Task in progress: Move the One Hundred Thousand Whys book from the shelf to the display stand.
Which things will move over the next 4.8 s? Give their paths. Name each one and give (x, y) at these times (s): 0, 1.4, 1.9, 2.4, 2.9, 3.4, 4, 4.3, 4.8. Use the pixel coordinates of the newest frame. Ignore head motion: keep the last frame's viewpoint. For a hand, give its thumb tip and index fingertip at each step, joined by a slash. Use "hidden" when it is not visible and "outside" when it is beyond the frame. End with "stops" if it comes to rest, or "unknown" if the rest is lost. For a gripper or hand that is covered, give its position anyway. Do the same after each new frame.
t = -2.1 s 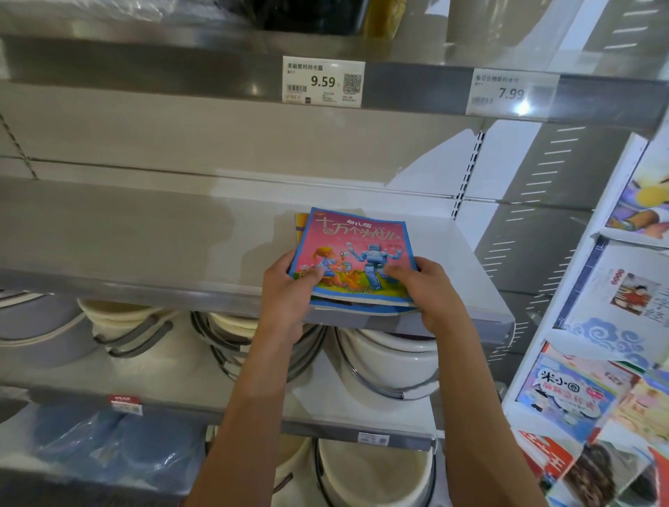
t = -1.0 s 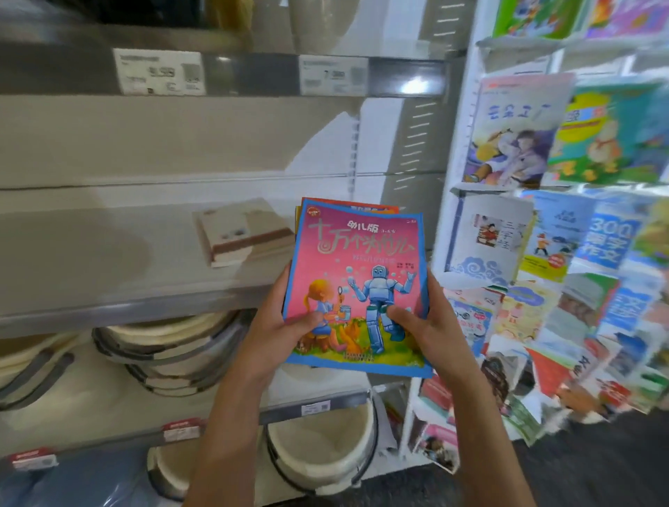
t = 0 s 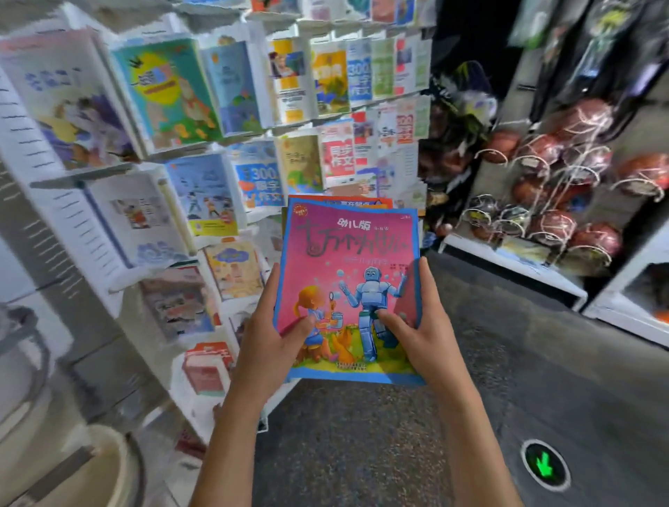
stack of books with pink and blue One Hundred Thousand Whys cover: (349, 290) (494, 157) (483, 146) (454, 141) (442, 158) (428, 166) (412, 170) stops
left hand: (309, 312)/(279, 260) (472, 170)/(461, 150) (469, 159)/(460, 142) (446, 155)/(438, 142) (440, 164)/(426, 157) (425, 178)/(413, 172) (408, 180)/(397, 175) (407, 176)/(400, 169) (402, 173)/(398, 175)
right hand: (379, 308)/(419, 254) (504, 171)/(526, 147) (493, 155)/(505, 138) (464, 150)/(468, 131) (451, 164)/(450, 154) (437, 168)/(437, 156) (421, 174)/(423, 161) stops

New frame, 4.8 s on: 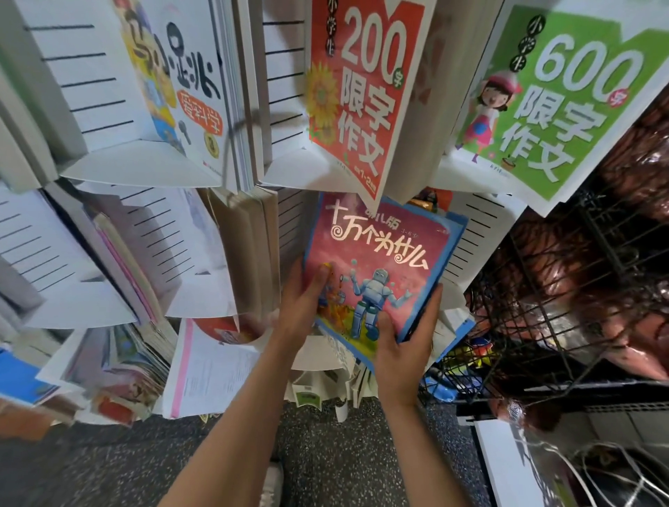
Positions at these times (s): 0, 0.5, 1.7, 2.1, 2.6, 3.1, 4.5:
stack of books with pink and blue One Hundred Thousand Whys cover: (376, 275) (370, 261) (366, 259) (365, 257) (366, 253) (387, 292) hidden
left hand: (328, 267)/(324, 262) (330, 274)/(314, 252) (350, 239)/(357, 244) (342, 250)/(352, 254) (354, 259)/(359, 246) (389, 365)/(355, 267) unknown
right hand: (388, 310)/(440, 283) (381, 296)/(431, 276) (390, 268)/(419, 238) (389, 274)/(425, 249) (392, 273)/(431, 247) (456, 344)/(481, 270) unknown

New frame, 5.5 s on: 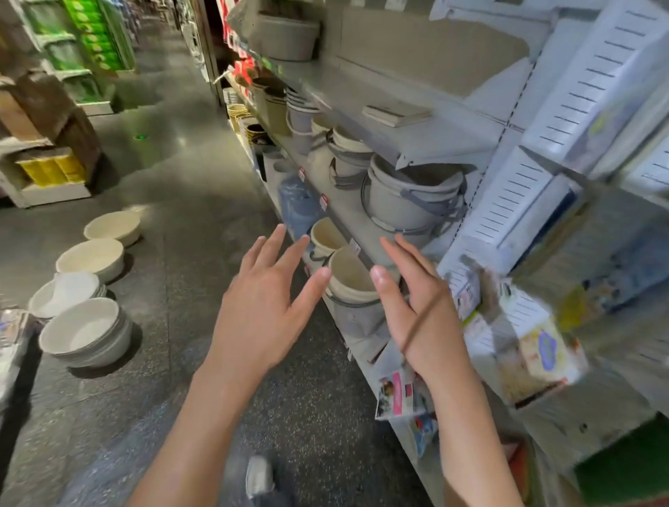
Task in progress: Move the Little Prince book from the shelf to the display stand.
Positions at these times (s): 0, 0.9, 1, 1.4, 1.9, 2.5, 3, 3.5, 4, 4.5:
stack of books with cream Little Prince cover: (397, 113) (397, 113) (397, 113) (397, 113) (397, 113) (391, 110) (388, 96) (378, 91) (382, 113) (365, 181)
left hand: (327, 268)/(308, 230) (319, 103)/(321, 97) (328, 99)/(330, 94) (355, 88)/(358, 91) (377, 95)/(379, 102) (381, 96)/(382, 102) (367, 89)/(373, 81) (353, 89)/(360, 71) (358, 104)/(372, 85) (339, 163)/(365, 136)
right hand: (375, 268)/(379, 235) (336, 98)/(349, 102) (345, 94)/(355, 98) (377, 91)/(385, 90) (386, 93)/(403, 100) (383, 108)/(402, 111) (381, 99)/(394, 98) (369, 96)/(381, 88) (360, 120)/(372, 103) (327, 196)/(341, 168)

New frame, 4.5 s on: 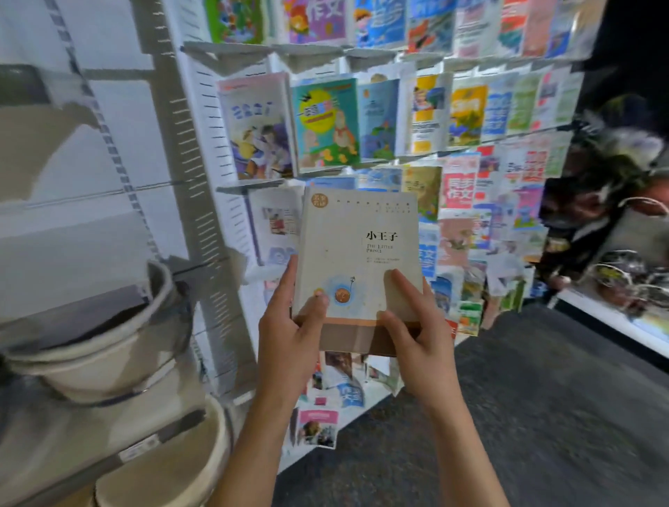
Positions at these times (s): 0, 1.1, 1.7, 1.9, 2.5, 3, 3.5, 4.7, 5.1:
stack of books with cream Little Prince cover: (359, 271) (650, 212) outside outside (640, 172) (605, 174) (584, 191) (541, 200) (541, 201)
left hand: (323, 292)/(296, 251) (632, 227)/(609, 195) outside/(658, 177) outside/(661, 171) (631, 183)/(622, 163) (601, 183)/(589, 169) (590, 196)/(576, 183) (547, 197)/(536, 196) (552, 198)/(542, 200)
right hand: (384, 310)/(390, 268) (668, 234)/outside outside outside (652, 176)/(655, 163) (616, 176)/(618, 162) (593, 192)/(595, 180) (551, 204)/(549, 196) (549, 206)/(548, 196)

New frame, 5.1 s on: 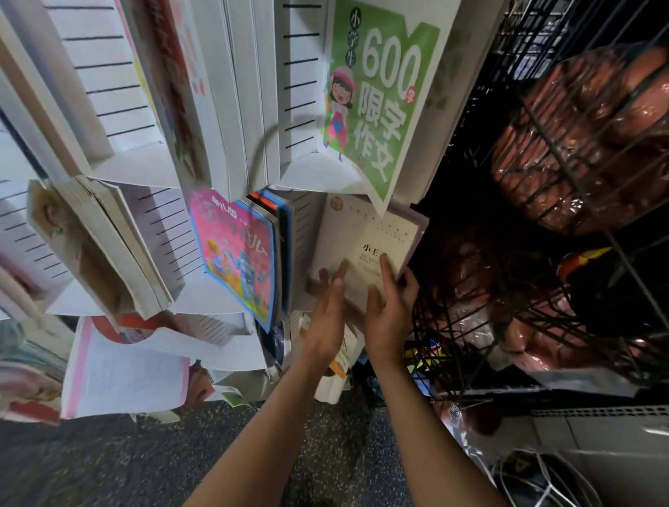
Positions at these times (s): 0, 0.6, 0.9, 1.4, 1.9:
left hand: (342, 274)/(349, 257) (346, 266)/(345, 248) (351, 261)/(347, 243) (343, 252)/(349, 249) (358, 246)/(365, 238)
right hand: (374, 287)/(387, 255) (366, 289)/(403, 259) (372, 282)/(409, 252) (368, 289)/(396, 260) (385, 271)/(411, 235)

